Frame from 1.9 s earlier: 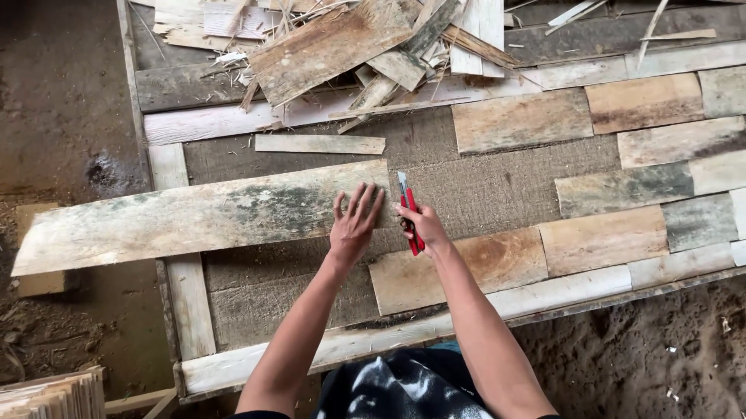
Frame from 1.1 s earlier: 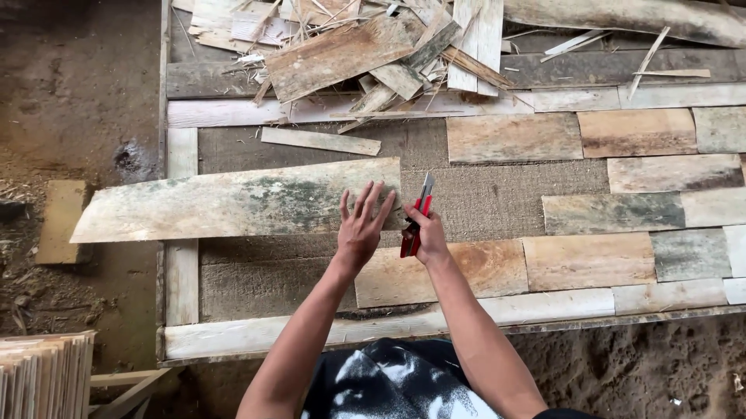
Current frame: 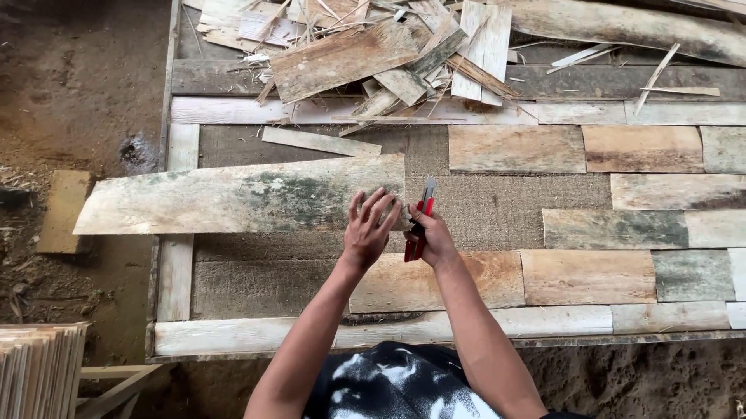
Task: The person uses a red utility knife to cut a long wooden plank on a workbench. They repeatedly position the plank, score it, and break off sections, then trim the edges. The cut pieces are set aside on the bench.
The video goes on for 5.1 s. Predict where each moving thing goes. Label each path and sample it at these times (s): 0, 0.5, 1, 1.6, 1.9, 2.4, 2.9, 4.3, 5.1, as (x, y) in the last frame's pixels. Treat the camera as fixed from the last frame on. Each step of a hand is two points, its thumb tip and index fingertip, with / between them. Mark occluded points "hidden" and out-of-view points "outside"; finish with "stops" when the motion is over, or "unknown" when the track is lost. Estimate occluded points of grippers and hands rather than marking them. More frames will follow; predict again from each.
red utility knife: (420, 221) (433, 217) (429, 207) (437, 226) (429, 227) (429, 225) (409, 228) (435, 225) (418, 226)
left hand: (385, 211)/(401, 202) (396, 216)/(403, 212) (396, 223)/(403, 222) (398, 223)/(402, 221) (397, 223)/(401, 222) (394, 218)/(398, 214) (393, 222)/(397, 218) (407, 208)/(411, 204) (401, 205)/(407, 198)
right hand: (405, 203)/(409, 209) (408, 208)/(414, 208) (412, 219)/(416, 219) (415, 213)/(418, 215) (408, 214)/(410, 218) (414, 207)/(417, 212) (394, 214)/(394, 217) (419, 208)/(423, 215) (412, 201)/(415, 211)

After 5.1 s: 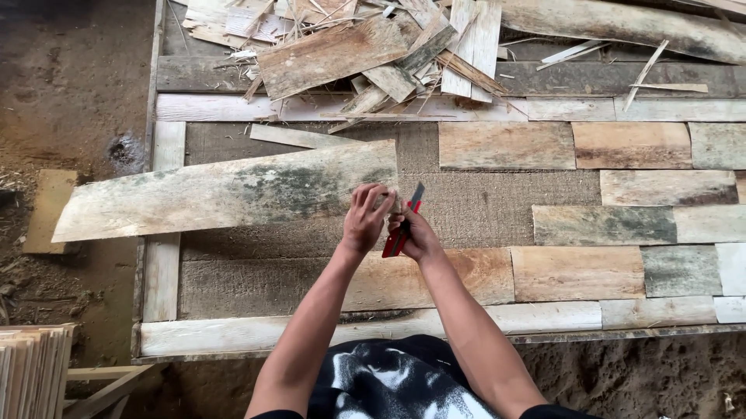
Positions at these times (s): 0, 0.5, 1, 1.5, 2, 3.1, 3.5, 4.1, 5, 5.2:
long mold-stained wooden plank: (228, 193) (228, 196) (227, 195) (228, 194) (188, 187) (219, 248) (219, 250) (219, 253) stops
red utility knife: (404, 222) (402, 219) (406, 220) (416, 216) (411, 209) (419, 212) (418, 213) (416, 215) stops

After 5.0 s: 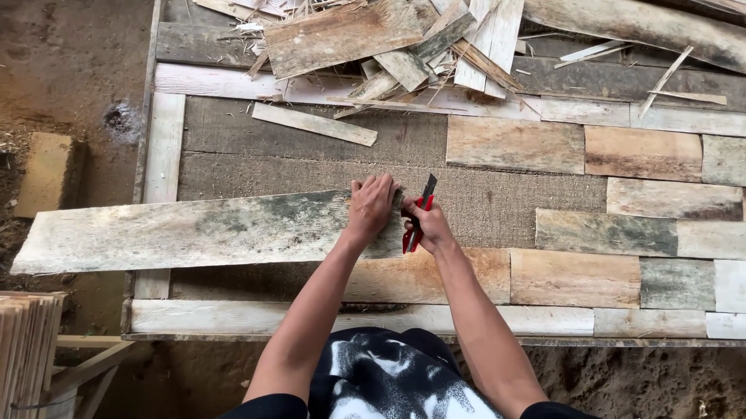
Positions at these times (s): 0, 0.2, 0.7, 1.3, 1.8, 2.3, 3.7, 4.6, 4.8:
long mold-stained wooden plank: (211, 233) (212, 234) (212, 233) (213, 232) (210, 232) (207, 233) (206, 235) (192, 222) (195, 219)
red utility knife: (418, 215) (419, 216) (423, 212) (419, 211) (417, 210) (413, 216) (414, 216) (423, 205) (413, 196)
left hand: (399, 186)/(390, 191) (401, 188)/(390, 193) (398, 190)/(390, 194) (395, 190)/(390, 194) (396, 191)/(390, 195) (397, 192)/(392, 196) (394, 201)/(392, 204) (381, 185)/(380, 160) (378, 203)/(376, 168)

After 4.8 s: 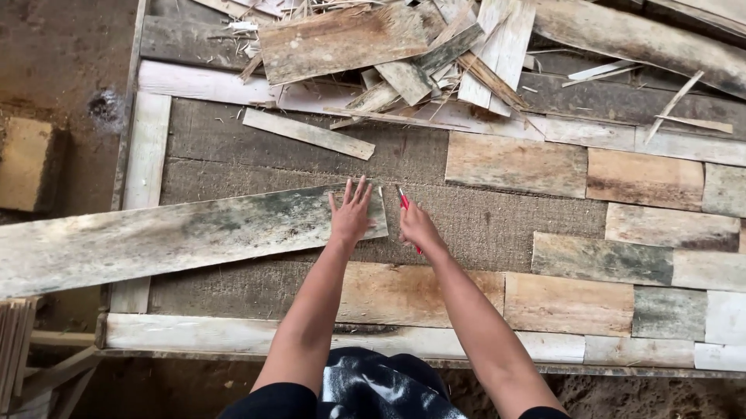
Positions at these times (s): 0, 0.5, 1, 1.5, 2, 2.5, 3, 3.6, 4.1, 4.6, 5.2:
red utility knife: (409, 218) (393, 203) (390, 202) (388, 200) (391, 208) (388, 198) (388, 207) (389, 197) (388, 197) (390, 210) (388, 197)
right hand: (402, 213)/(403, 217) (387, 205)/(391, 204) (388, 202)/(390, 203) (383, 206)/(387, 207) (389, 214)/(391, 217) (384, 204)/(385, 206) (383, 218)/(387, 222) (384, 202)/(387, 203) (382, 204)/(388, 206) (383, 224)/(388, 227) (384, 202)/(388, 204)

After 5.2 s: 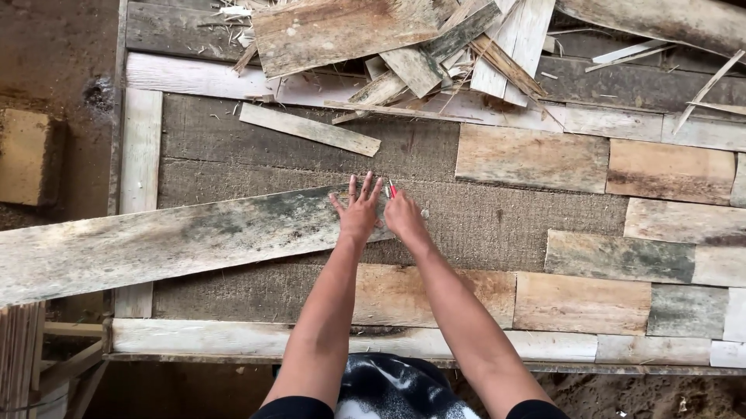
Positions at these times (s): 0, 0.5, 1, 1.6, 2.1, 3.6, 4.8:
long mold-stained wooden plank: (175, 242) (175, 243) (182, 245) (174, 259) (170, 263) (184, 243) (210, 256)
red utility knife: (395, 199) (396, 208) (427, 225) (432, 232) (434, 214) (427, 293) (442, 297)
left hand: (381, 227)/(380, 183) (379, 225)/(380, 182) (382, 220)/(383, 192) (388, 237)/(391, 213) (332, 273)/(333, 233) (287, 218)/(295, 210) (290, 297)/(316, 229)
right hand: (391, 204)/(396, 206) (384, 216)/(389, 217) (416, 223)/(416, 222) (413, 227)/(420, 226) (418, 220)/(430, 217) (403, 278)/(416, 276) (423, 284)/(438, 277)

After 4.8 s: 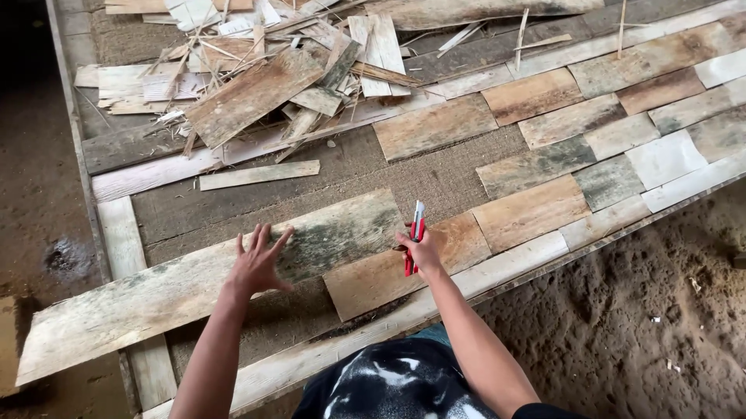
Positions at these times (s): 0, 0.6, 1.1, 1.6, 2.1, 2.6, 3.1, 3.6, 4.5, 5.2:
long mold-stained wooden plank: (214, 283) (295, 239) (332, 224) (340, 223) (341, 224) (338, 224) (333, 227) (332, 227) (333, 227) (327, 230)
red utility knife: (415, 239) (483, 206) (503, 189) (505, 188) (508, 190) (498, 193) (476, 203) (477, 207) (477, 207) (393, 204)
left hand: (295, 295)/(292, 228) (377, 251)/(379, 198) (406, 232)/(406, 184) (409, 233)/(407, 182) (409, 233)/(406, 183) (387, 211)/(383, 184) (365, 249)/(363, 194) (360, 248)/(362, 195) (365, 241)/(363, 197) (347, 234)/(345, 207)
right hand: (395, 234)/(405, 227) (468, 205)/(470, 198) (491, 188)/(492, 186) (494, 187)/(494, 186) (497, 189)/(495, 186) (488, 194)/(488, 194) (465, 204)/(467, 197) (466, 210)/(468, 201) (466, 210)/(470, 200) (389, 215)/(395, 214)

